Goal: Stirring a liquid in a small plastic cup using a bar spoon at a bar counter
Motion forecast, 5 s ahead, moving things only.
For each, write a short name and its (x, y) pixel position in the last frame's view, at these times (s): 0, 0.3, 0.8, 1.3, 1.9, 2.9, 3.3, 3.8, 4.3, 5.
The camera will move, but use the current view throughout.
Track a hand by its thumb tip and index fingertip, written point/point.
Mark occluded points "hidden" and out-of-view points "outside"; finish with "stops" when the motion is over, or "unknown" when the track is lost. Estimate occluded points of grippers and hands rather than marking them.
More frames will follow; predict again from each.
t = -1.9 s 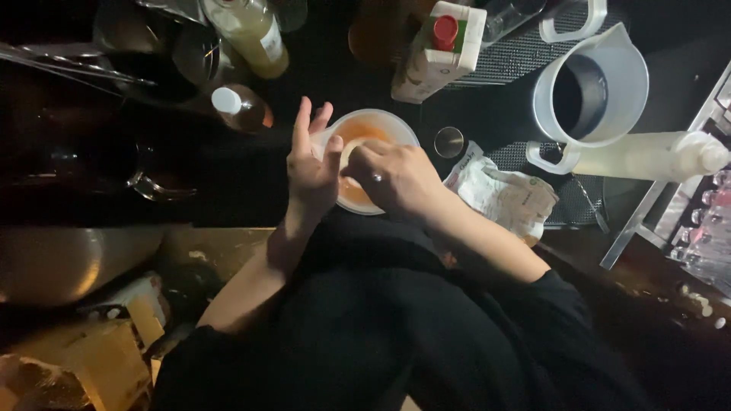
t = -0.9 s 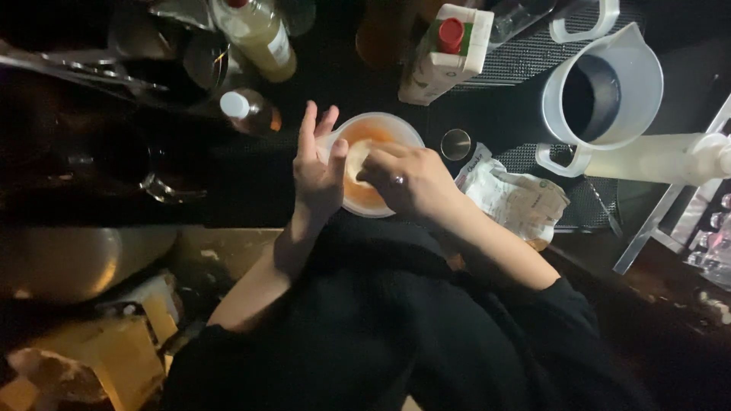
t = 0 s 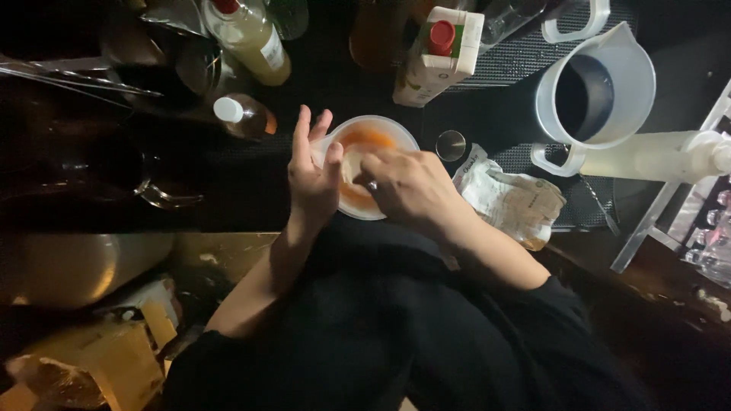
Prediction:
metal bar spoon: (372, 186) (375, 189) (375, 182) (381, 178) (389, 172) (391, 181) (390, 189) (387, 192) (389, 198) (382, 187)
right hand: (368, 186)/(373, 180) (362, 184)/(367, 190) (368, 183)/(366, 177) (359, 180)/(369, 179) (360, 164)/(371, 169) (365, 168)/(368, 168) (360, 191)/(367, 197) (351, 188)/(361, 197) (361, 193)/(361, 195) (376, 178)/(372, 179)

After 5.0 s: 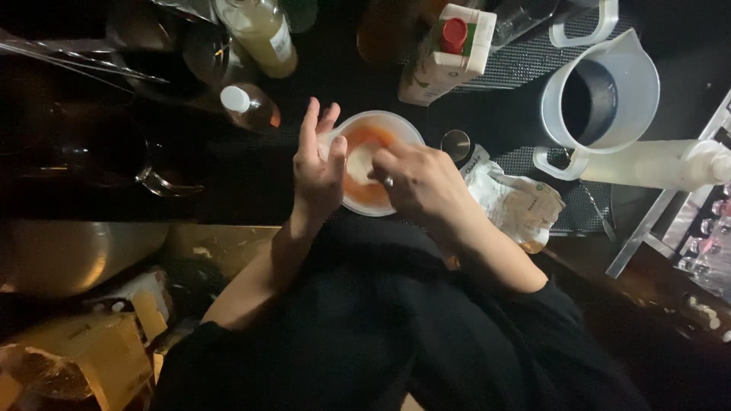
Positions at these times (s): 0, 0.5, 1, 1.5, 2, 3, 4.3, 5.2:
metal bar spoon: (387, 182) (394, 191) (391, 197) (375, 199) (377, 197) (383, 186) (402, 184) (391, 179)
right hand: (382, 173)/(378, 174) (372, 181)/(369, 180) (370, 192)/(370, 198) (365, 198)/(373, 201) (362, 196)/(374, 198) (385, 180)/(384, 183) (376, 171)/(370, 176) (385, 170)/(382, 176)

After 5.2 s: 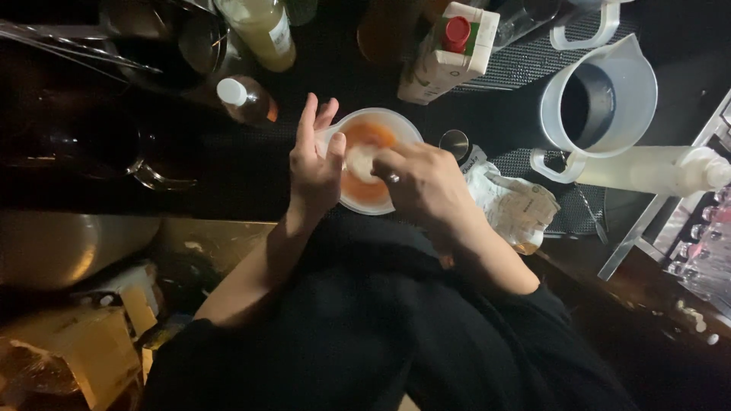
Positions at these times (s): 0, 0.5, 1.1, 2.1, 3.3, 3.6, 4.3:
metal bar spoon: (392, 177) (398, 181) (412, 198) (401, 202) (380, 188) stops
right hand: (386, 168)/(383, 174) (364, 168)/(365, 177) (377, 172)/(369, 176) (372, 182)/(370, 186) (373, 183)/(375, 184) (374, 185)/(372, 189) (371, 180)/(374, 182)

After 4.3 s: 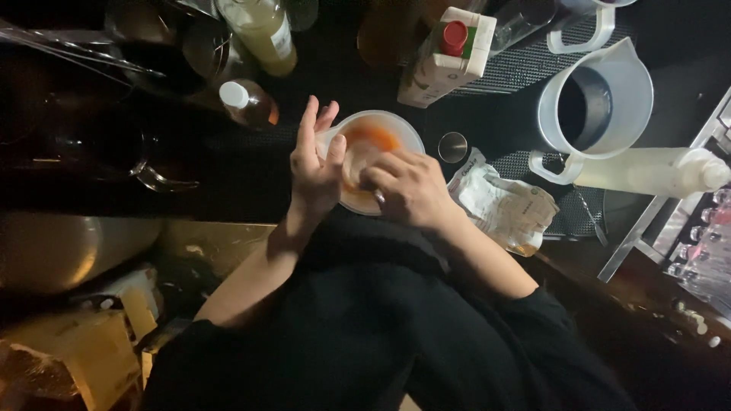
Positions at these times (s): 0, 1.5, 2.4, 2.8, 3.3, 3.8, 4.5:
metal bar spoon: (379, 198) (386, 170) (383, 175) (394, 188) (386, 182) (384, 173) (377, 182)

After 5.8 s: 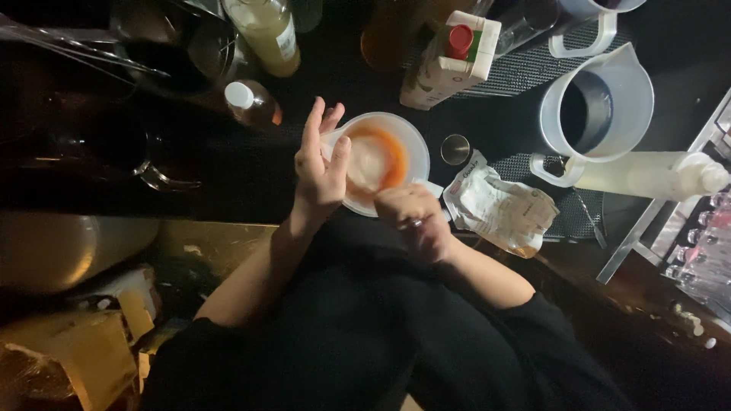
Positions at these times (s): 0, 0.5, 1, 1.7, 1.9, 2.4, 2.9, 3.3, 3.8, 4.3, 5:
metal bar spoon: (409, 220) (391, 167) (383, 144) (389, 150) (396, 152) (385, 143) (371, 168) (386, 145) (380, 155) (370, 179) (380, 163)
right hand: (414, 232)/(401, 228) (410, 172)/(403, 194) (400, 145)/(405, 174) (419, 140)/(421, 168) (422, 136)/(424, 163) (414, 147)/(411, 178) (399, 160)/(398, 190) (411, 147)/(414, 177) (395, 162)/(393, 174) (405, 152)/(407, 181) (402, 154)/(392, 188)

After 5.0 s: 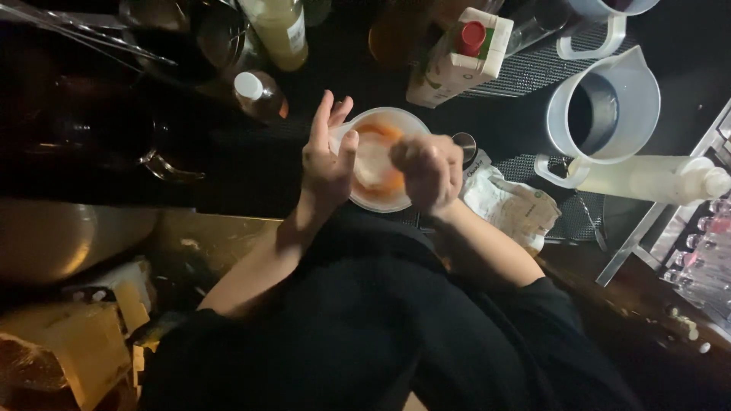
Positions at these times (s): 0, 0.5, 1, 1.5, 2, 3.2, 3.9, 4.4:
metal bar spoon: (389, 159) (388, 160) (377, 169) (396, 170) (398, 172) (385, 160) (400, 143) (407, 180)
left hand: (350, 134)/(330, 93) (351, 134)/(330, 93) (349, 132)/(329, 92) (349, 132)/(329, 91) (349, 132)/(330, 93) (337, 131)/(333, 94) (328, 127)/(340, 105) (329, 127)/(342, 105)
right hand: (412, 150)/(401, 184) (421, 146)/(401, 175) (411, 152)/(403, 183) (436, 145)/(415, 174) (439, 146)/(412, 174) (400, 153)/(394, 179) (387, 145)/(390, 150) (381, 173)/(381, 184)

